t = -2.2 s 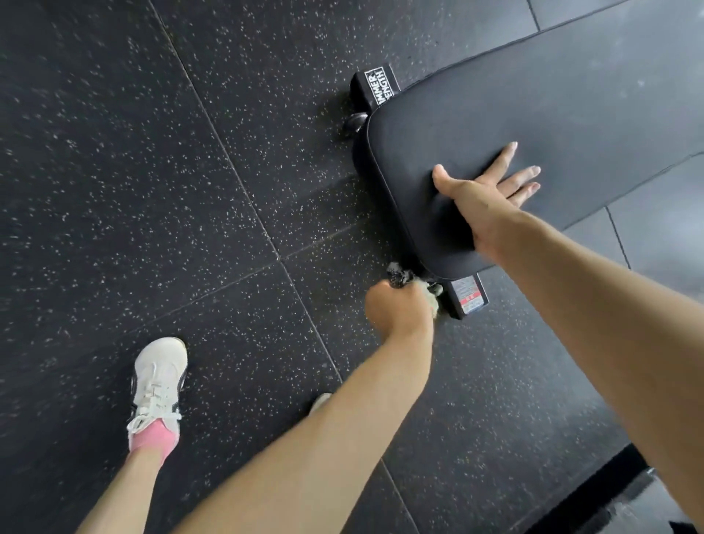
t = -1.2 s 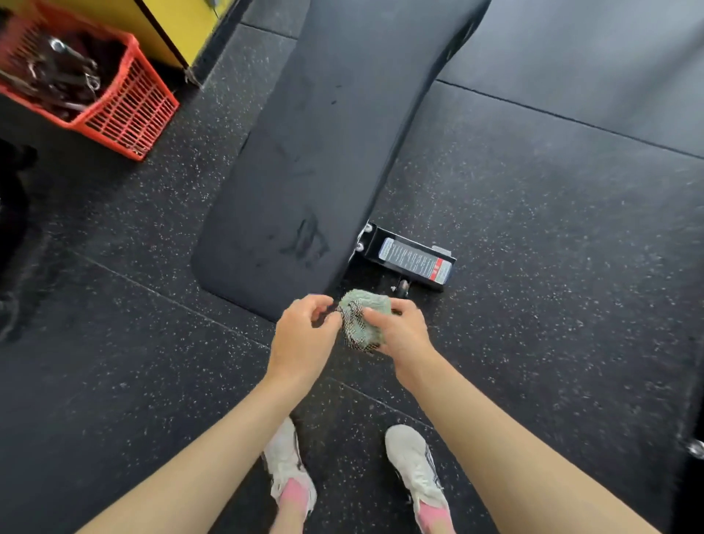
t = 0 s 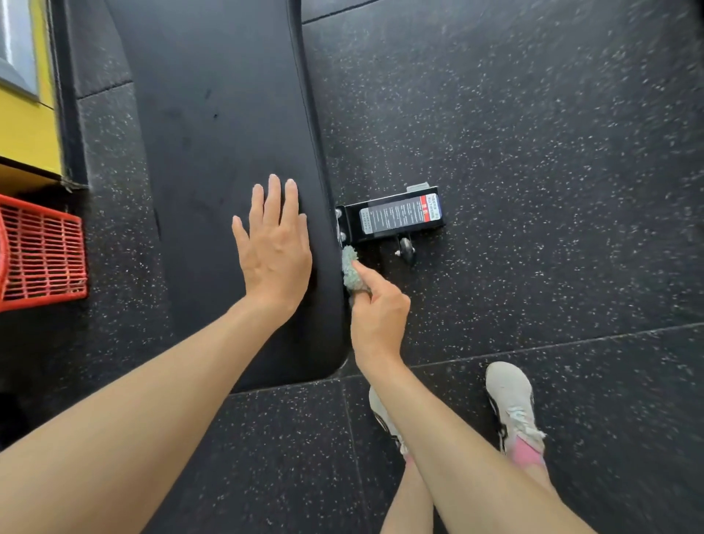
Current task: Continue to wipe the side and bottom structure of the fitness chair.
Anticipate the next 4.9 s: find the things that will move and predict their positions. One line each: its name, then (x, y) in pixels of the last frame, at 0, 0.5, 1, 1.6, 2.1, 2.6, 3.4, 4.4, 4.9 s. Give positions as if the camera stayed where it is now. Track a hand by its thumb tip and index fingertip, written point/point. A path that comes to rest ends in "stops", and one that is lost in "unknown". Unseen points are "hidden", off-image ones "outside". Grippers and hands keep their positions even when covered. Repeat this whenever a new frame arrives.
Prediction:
green cleaning cloth with mesh side: (353, 271) (370, 235) (354, 219) (349, 212) (354, 251) (367, 221) (354, 212) (356, 244) (361, 281)
right hand: (368, 293)/(355, 260) (375, 237)/(371, 232) (351, 205)/(365, 209) (345, 210)/(340, 204) (365, 260)/(346, 240) (373, 224)/(388, 210) (350, 231)/(348, 201) (358, 257)/(349, 249) (364, 299)/(357, 285)

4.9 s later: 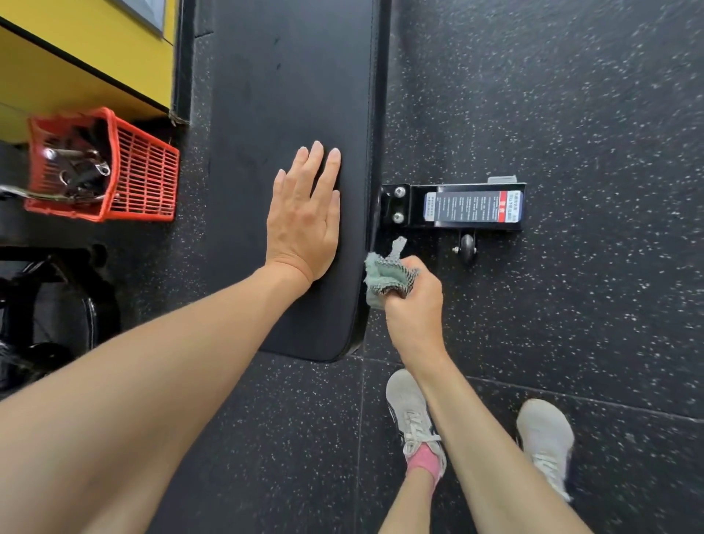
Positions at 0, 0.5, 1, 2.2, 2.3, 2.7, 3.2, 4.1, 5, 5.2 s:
green cleaning cloth with mesh side: (387, 276) (383, 291) (390, 233) (399, 70) (396, 102) (399, 48) (384, 82) (402, 61) (398, 105) (401, 121)
left hand: (330, 192)/(329, 153) (329, 193)/(328, 154) (329, 193)/(329, 154) (331, 186)/(331, 155) (332, 188)/(331, 156) (335, 195)/(331, 160) (330, 165)/(315, 131) (353, 154)/(314, 127) (355, 144)/(328, 128) (353, 142)/(328, 125)
right hand: (386, 296)/(381, 279) (388, 316)/(374, 278) (395, 261)/(378, 226) (408, 108)/(395, 71) (405, 131)/(393, 89) (409, 77)/(400, 52) (403, 95)/(376, 75) (420, 82)/(403, 51) (411, 122)/(405, 102) (410, 141)/(406, 124)

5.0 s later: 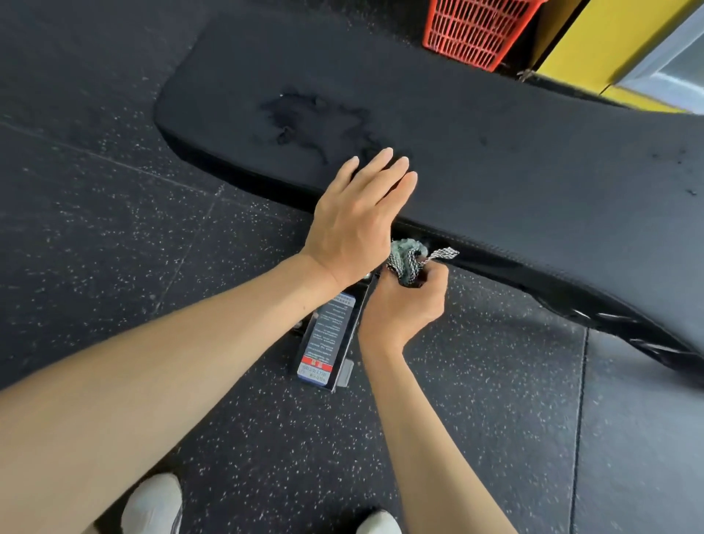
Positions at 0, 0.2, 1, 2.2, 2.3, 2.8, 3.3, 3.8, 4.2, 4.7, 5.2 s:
green cleaning cloth with mesh side: (409, 260) (396, 261) (373, 247) (367, 244) (291, 220) (249, 188) (235, 200) (180, 156) (287, 203) (428, 254) (581, 316)
left hand: (372, 196)/(402, 176) (374, 193)/(404, 175) (340, 248)/(352, 241) (339, 237)/(355, 236) (265, 221)/(279, 204) (244, 207)/(236, 180) (217, 208)/(218, 187) (182, 179)/(159, 146) (275, 217)/(270, 187) (391, 262)/(417, 239) (540, 313)/(576, 294)
right hand: (391, 271)/(407, 265) (376, 268)/(389, 263) (366, 238)/(373, 245) (436, 279)/(434, 254) (405, 275)/(405, 246) (359, 261)/(373, 218) (342, 255)/(367, 213) (347, 253)/(369, 215) (390, 292)/(416, 247) (489, 326)/(541, 311) (593, 363)/(693, 386)

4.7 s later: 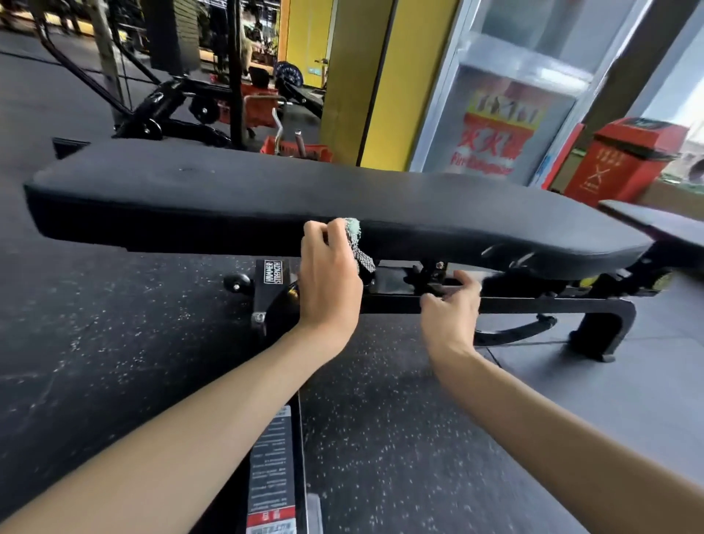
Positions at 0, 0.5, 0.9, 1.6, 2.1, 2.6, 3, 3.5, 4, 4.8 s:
green cleaning cloth with mesh side: (354, 242) (474, 252) (544, 277) (462, 267) (500, 266) (522, 268) (508, 258) (473, 253) (430, 241) (378, 251)
left hand: (326, 268)/(340, 233) (451, 266)/(461, 236) (537, 281)/(550, 274) (459, 250)/(454, 260) (480, 259)/(482, 253) (494, 278)/(514, 252) (487, 278)/(503, 250) (458, 273)/(464, 244) (417, 262)/(426, 235) (377, 269)/(369, 241)
right hand: (427, 300)/(451, 272) (505, 299)/(559, 279) (526, 320)/(588, 269) (524, 284)/(552, 235) (524, 283)/(549, 239) stops

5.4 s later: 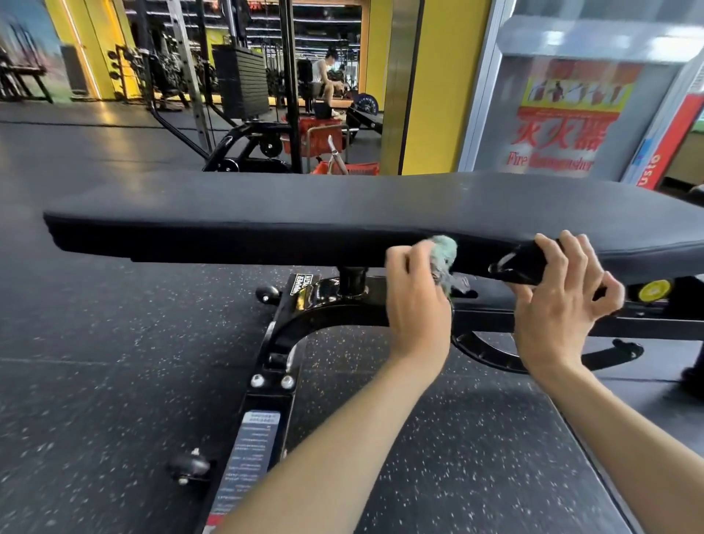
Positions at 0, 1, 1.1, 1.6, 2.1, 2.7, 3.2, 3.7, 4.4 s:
green cleaning cloth with mesh side: (442, 261) (533, 304) (491, 286) (518, 274) (523, 273) (475, 278) (515, 279) (561, 275) (465, 282)
left hand: (423, 279)/(428, 250) (524, 273)/(532, 283) (488, 261)/(496, 266) (513, 235)/(508, 251) (478, 261)/(523, 244) (435, 262)/(467, 262) (482, 261)/(504, 264) (523, 261)/(546, 253) (434, 252)/(461, 264)
right hand: (524, 290)/(545, 238) (643, 283)/(622, 291) (639, 264)/(605, 290) (588, 242)/(570, 275) (589, 244)/(565, 276) (588, 241)/(573, 276) (582, 233)/(561, 262) (584, 244)/(565, 271) (632, 286)/(564, 285)

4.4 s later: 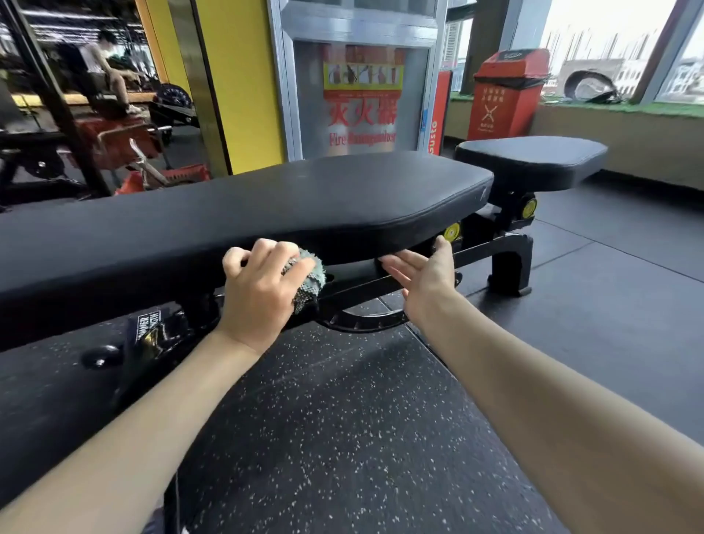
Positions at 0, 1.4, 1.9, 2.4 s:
green cleaning cloth with mesh side: (307, 277) (434, 260) (427, 264) (420, 274)
left hand: (266, 258)/(298, 261) (424, 219)/(415, 244) (429, 218)/(406, 247) (424, 233)/(401, 253)
right hand: (433, 238)/(391, 250) (456, 241)/(428, 233) (446, 242)/(425, 233) (452, 237)/(422, 235)

